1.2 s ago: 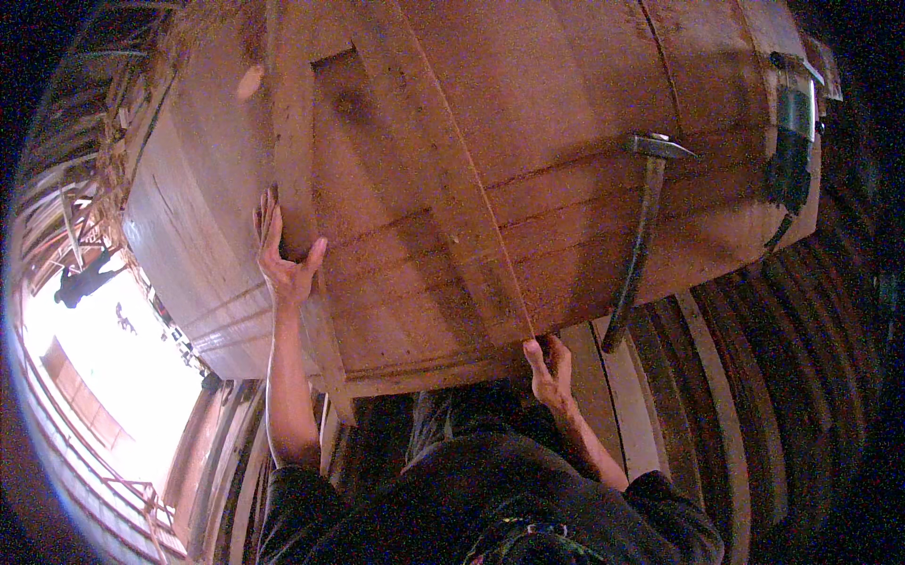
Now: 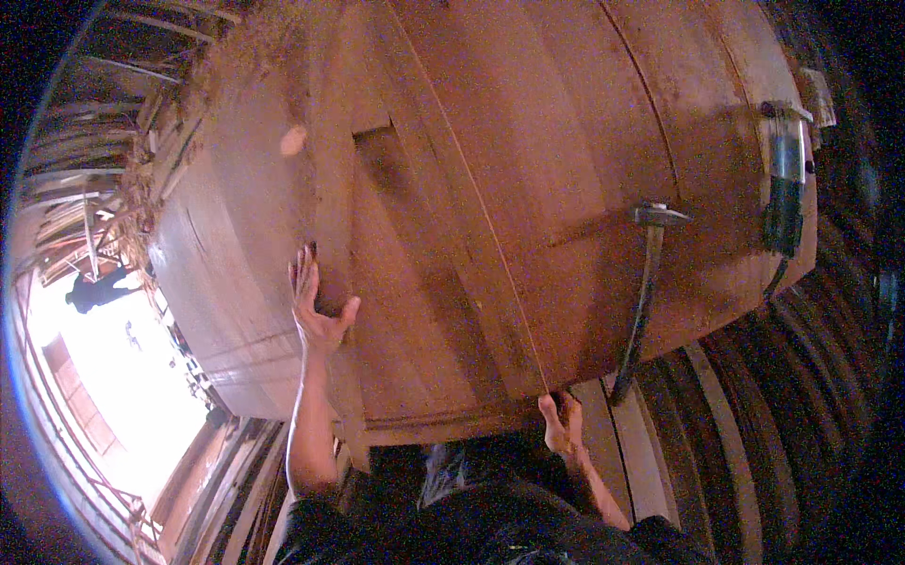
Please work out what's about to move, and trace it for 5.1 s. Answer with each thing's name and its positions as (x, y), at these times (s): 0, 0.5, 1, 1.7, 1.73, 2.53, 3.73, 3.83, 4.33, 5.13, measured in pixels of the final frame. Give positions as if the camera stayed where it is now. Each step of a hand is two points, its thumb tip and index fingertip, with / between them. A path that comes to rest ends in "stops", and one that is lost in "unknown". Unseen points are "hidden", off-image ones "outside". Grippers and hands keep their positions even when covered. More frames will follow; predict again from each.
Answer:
claw hammer with dark handle: (648, 287) (648, 287) (648, 287) (670, 295) (673, 306) (613, 382) (574, 399) (603, 375) (467, 88) (407, 44)
left hand: (353, 295)/(313, 254) (359, 296)/(319, 254) (461, 228)/(413, 161) (470, 208)/(430, 146) (470, 209)/(429, 147) unknown
right hand: (541, 393)/(543, 403) (541, 394)/(547, 409) (547, 382)/(547, 393) (631, 363)/(659, 344) (631, 371)/(659, 351) (610, 407)/(627, 388) (587, 420)/(607, 394) (597, 415)/(613, 383) (502, 153)/(520, 121) (463, 89)/(480, 58)

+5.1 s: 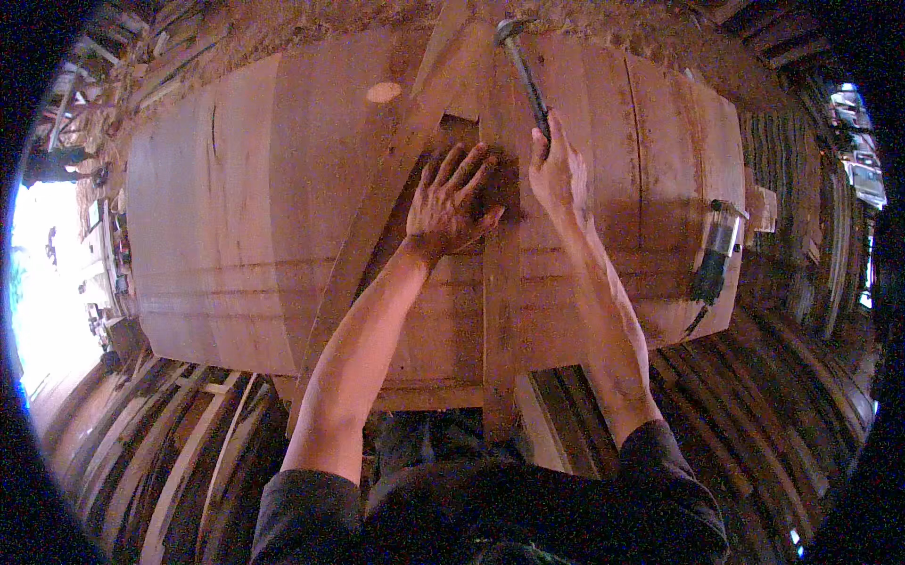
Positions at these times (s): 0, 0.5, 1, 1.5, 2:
claw hammer with dark handle: (529, 85) (486, 149) (407, 173) (251, 260) (241, 279)
left hand: (504, 211)/(493, 157) (427, 212)/(427, 172) (349, 257)/(335, 233) (264, 237)/(255, 231) (364, 259)/(330, 219)
right hand: (538, 131)/(552, 115) (513, 195)/(527, 166) (443, 223)/(455, 197) (498, 315)/(510, 289) (731, 281)/(741, 267)

